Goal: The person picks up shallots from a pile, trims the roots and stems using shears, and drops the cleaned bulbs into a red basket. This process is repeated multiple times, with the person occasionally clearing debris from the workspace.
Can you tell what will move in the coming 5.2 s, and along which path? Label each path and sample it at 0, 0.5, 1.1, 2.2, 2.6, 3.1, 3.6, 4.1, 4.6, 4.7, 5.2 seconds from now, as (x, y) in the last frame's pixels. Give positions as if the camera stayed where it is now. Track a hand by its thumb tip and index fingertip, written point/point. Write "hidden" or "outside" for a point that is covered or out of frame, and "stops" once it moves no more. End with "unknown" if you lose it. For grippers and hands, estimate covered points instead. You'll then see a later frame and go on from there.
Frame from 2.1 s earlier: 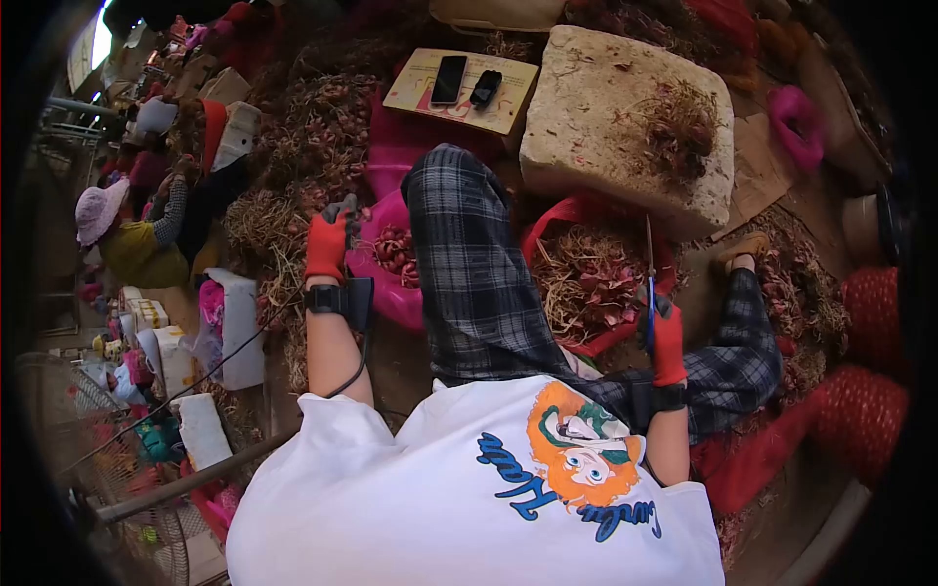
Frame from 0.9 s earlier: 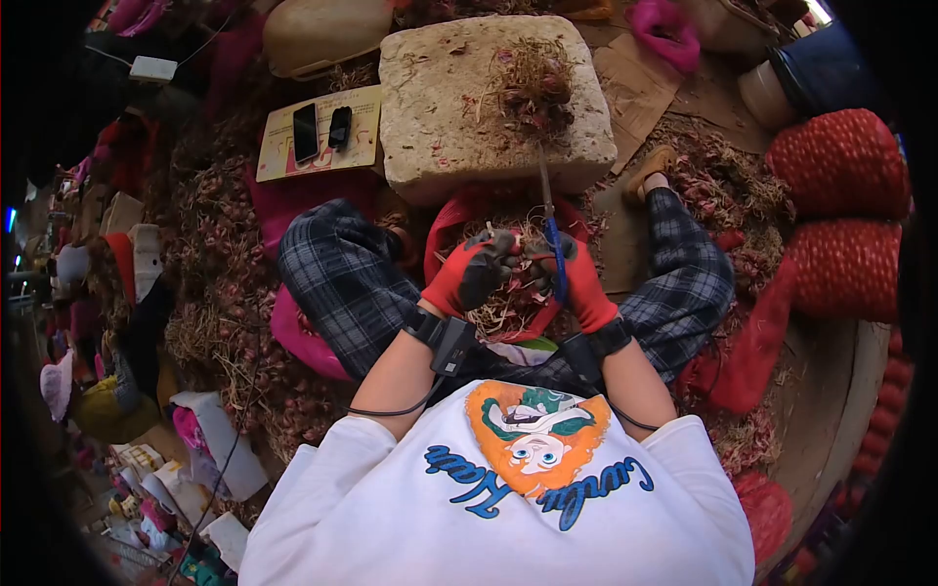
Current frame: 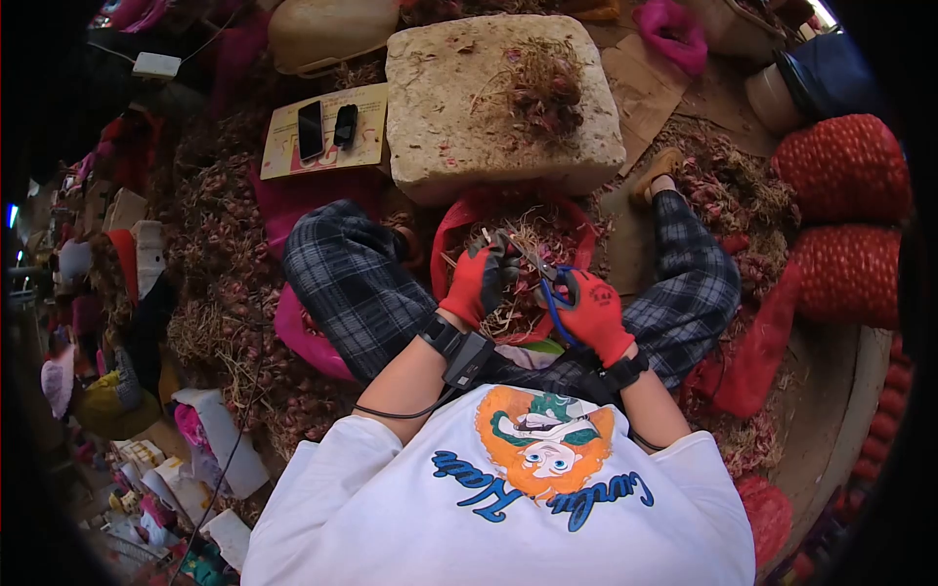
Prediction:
blue-handled shears: (545, 272) (559, 267) (558, 267) (556, 190) (567, 187) (568, 190) (577, 191) (569, 198) (565, 269) stops
small pink shallot: (497, 243) (504, 234) (511, 245) (523, 234) (527, 234) (526, 235) (528, 238) (533, 246) (512, 226) stops
left hand: (497, 231)/(507, 246) (492, 227)/(500, 225) (499, 234)/(506, 235) (517, 245)/(519, 225) (527, 240)/(528, 222) (520, 256)/(519, 224) (515, 236)/(531, 229) (533, 258)/(535, 234) (515, 241)/(507, 208) (514, 239)/(504, 207) (492, 227)/(508, 220)
right hand: (545, 300)/(562, 277) (554, 293)/(566, 280) (557, 294)/(578, 280) (537, 228)/(533, 218) (546, 228)/(537, 213) (539, 239)/(546, 217) (554, 231)/(557, 207) (547, 241)/(553, 219) (563, 296)/(577, 275) stops

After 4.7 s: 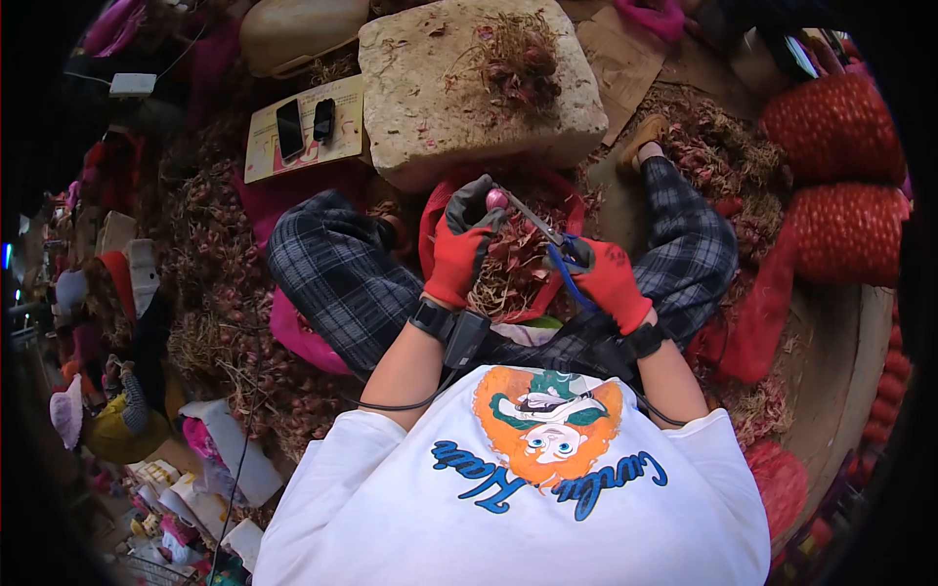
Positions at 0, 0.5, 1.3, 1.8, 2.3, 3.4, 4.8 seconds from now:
blue-handled shears: (557, 240) (555, 235) (588, 175) (575, 160) (624, 148) (628, 141) (535, 143)
tangled bunch of dry shallot stalks: (517, 59) (517, 59) (517, 59) (517, 59) (517, 59) (524, 54) (514, 94)
left hand: (498, 213)/(486, 181) (474, 202)/(491, 194) (286, 303)/(294, 301) (275, 277)/(270, 269) (518, 109)/(511, 94) (476, 76)/(469, 35) (497, 118)/(446, 94)
right hand: (555, 268)/(564, 250) (551, 264)/(563, 248) (604, 136)/(562, 144) (588, 126)/(548, 129) (611, 169)/(597, 171) (615, 157)/(602, 160) (533, 160)/(524, 161)

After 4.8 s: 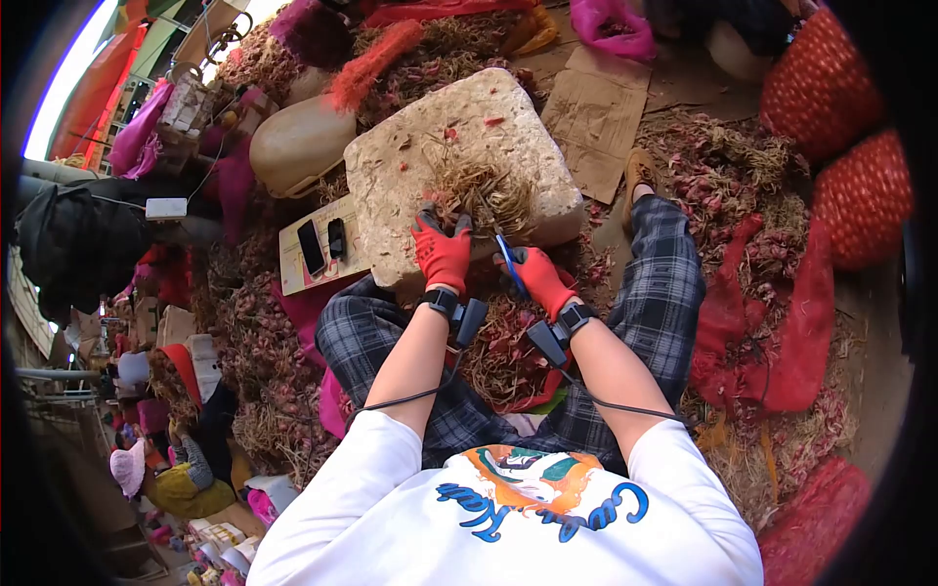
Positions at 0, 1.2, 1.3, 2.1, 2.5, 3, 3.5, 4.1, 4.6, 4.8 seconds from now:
blue-handled shears: (501, 245) (478, 239) (482, 230) (497, 312) (499, 291) (552, 273) (520, 269) (747, 172) (730, 192) (722, 174)
pink shallot with dry stem: hidden (441, 229) (426, 226) (448, 305) (480, 317) (501, 322) (495, 323) (466, 320) hidden hidden
left hand: (464, 227)/(414, 216) (437, 227)/(440, 228) (432, 232)/(429, 228) (444, 309)/(446, 299) (462, 335)/(473, 323) (478, 340)/(482, 331) (487, 344)/(495, 328) (472, 339)/(468, 330) (472, 310)/(474, 316) (475, 304)/(476, 314)
right hand: (501, 262)/(496, 263) (479, 249)/(479, 269) (480, 237)/(485, 258) (486, 339)/(480, 331) (498, 316)/(502, 311) (528, 299)/(528, 300) (504, 301)/(499, 303) (733, 191)/(725, 188) (728, 209)/(734, 205) (728, 185)/(731, 173)

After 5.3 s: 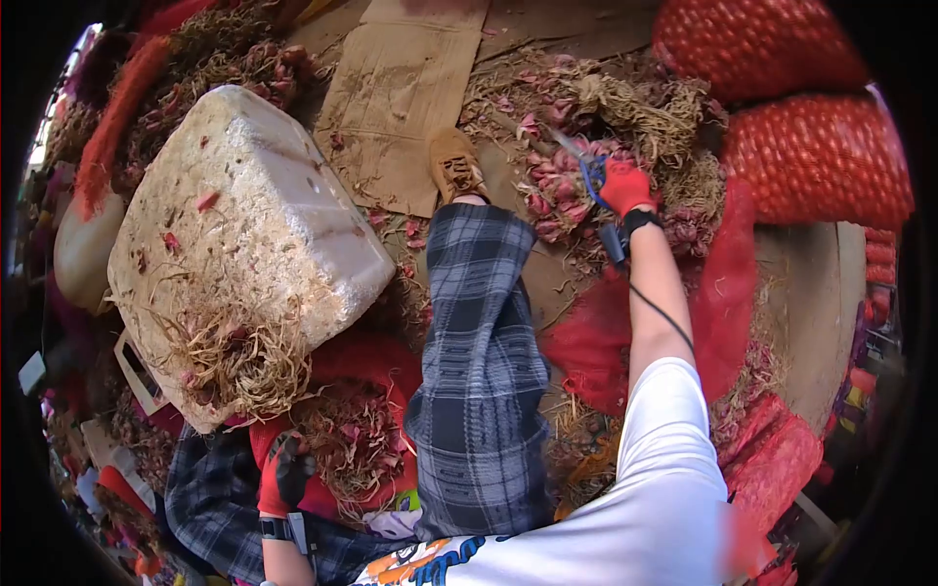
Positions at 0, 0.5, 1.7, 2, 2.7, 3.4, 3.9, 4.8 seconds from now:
blue-handled shears: (585, 160) (585, 309) (148, 375) (171, 480) (292, 455) (285, 480) (346, 501) (338, 500)
pink shallot with dry stem: hidden hidden hidden hidden (278, 474) (299, 505) (262, 482) (290, 496)
bunch of red shallots with stalks: (569, 183) (559, 290) (134, 265) (145, 250) stops
left hand: (288, 438)/(298, 437) (279, 444)/(293, 444) (292, 499)/(281, 487) (294, 479)/(282, 460) (273, 470)/(280, 460) (314, 513)/(298, 501) (248, 475)/(259, 482) (300, 498)/(300, 502)
right hand: (609, 178)/(610, 170) (589, 313)/(608, 302) (181, 371)/(170, 356) (220, 499)/(208, 468) (306, 482)/(301, 478) (309, 511)/(300, 490) (363, 533)/(368, 502) (355, 528)/(366, 499)

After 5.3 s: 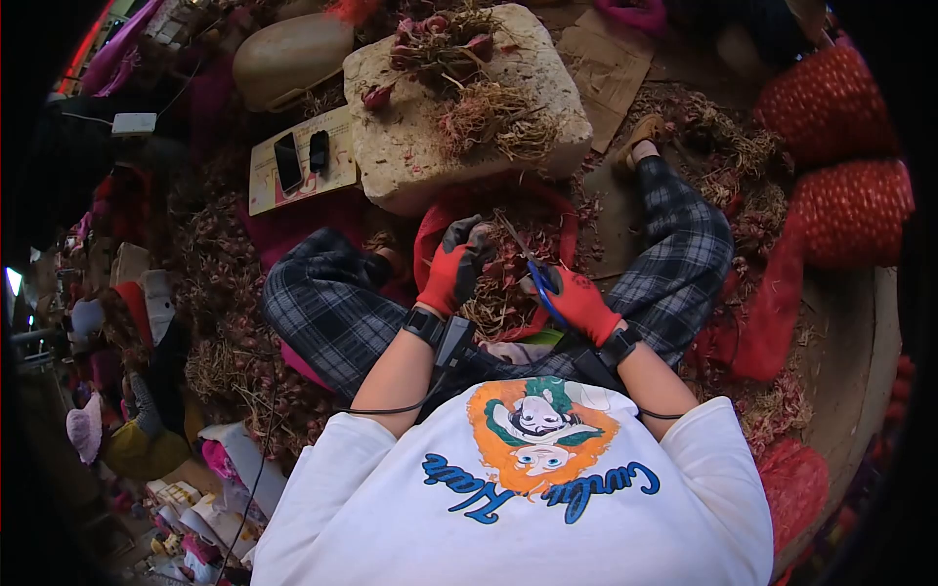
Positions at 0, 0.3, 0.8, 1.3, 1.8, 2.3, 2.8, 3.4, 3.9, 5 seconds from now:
blue-handled shears: (531, 261) (528, 269) (539, 206) (539, 236) (530, 262) (535, 264) (539, 261) (531, 261) (513, 229) (533, 227)
pink shallot with dry stem: (479, 233) (481, 235) (513, 244) (483, 226) (482, 231) (481, 230) (482, 222) (466, 219) (488, 245) (518, 255)
left hand: (475, 231)/(481, 223) (481, 236)/(480, 223) (510, 257)/(509, 230) (485, 231)/(478, 206) (492, 238)/(481, 206) (489, 240)/(475, 207) (460, 215)/(480, 214) (463, 240)/(467, 212) (480, 243)/(486, 238) (518, 265)/(522, 254)
right hand: (532, 288)/(539, 277) (530, 293)/(541, 288) (534, 236)/(524, 232) (540, 264)/(547, 248) (531, 288)/(545, 278) (536, 290)/(555, 277) (541, 288)/(551, 274) (534, 280)/(552, 275) (506, 265)/(499, 263) (529, 252)/(529, 247)

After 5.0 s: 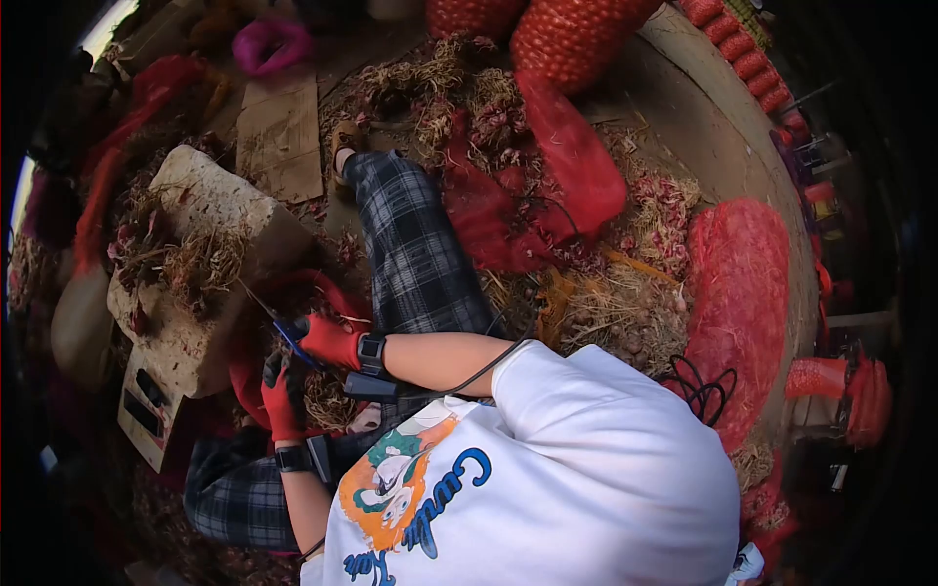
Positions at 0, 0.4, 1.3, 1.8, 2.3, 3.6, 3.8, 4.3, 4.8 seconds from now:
blue-handled shears: (277, 324) (266, 316) (259, 317) (259, 335) (283, 374) (251, 333) (261, 345) (263, 343) (274, 368)
pink shallot with dry stem: (286, 353) (272, 356) (240, 370) (258, 370) (219, 387) (271, 371) (271, 367) (282, 372) hidden
left hand: (289, 361)/(289, 349) (275, 379)/(270, 360) (251, 380)/(231, 357) (258, 368)/(260, 355) (210, 394)/(219, 387) (265, 370)/(281, 361) (282, 377)/(278, 365) (283, 377)/(279, 364) (283, 372)/(288, 365)
right hand: (290, 344)/(290, 339) (279, 345)/(279, 346) (270, 341)/(270, 338) (272, 363)/(268, 355) (300, 385)/(298, 365) (270, 363)/(256, 344) (283, 366)/(271, 351) (280, 369)/(272, 355) (300, 369)/(281, 352)

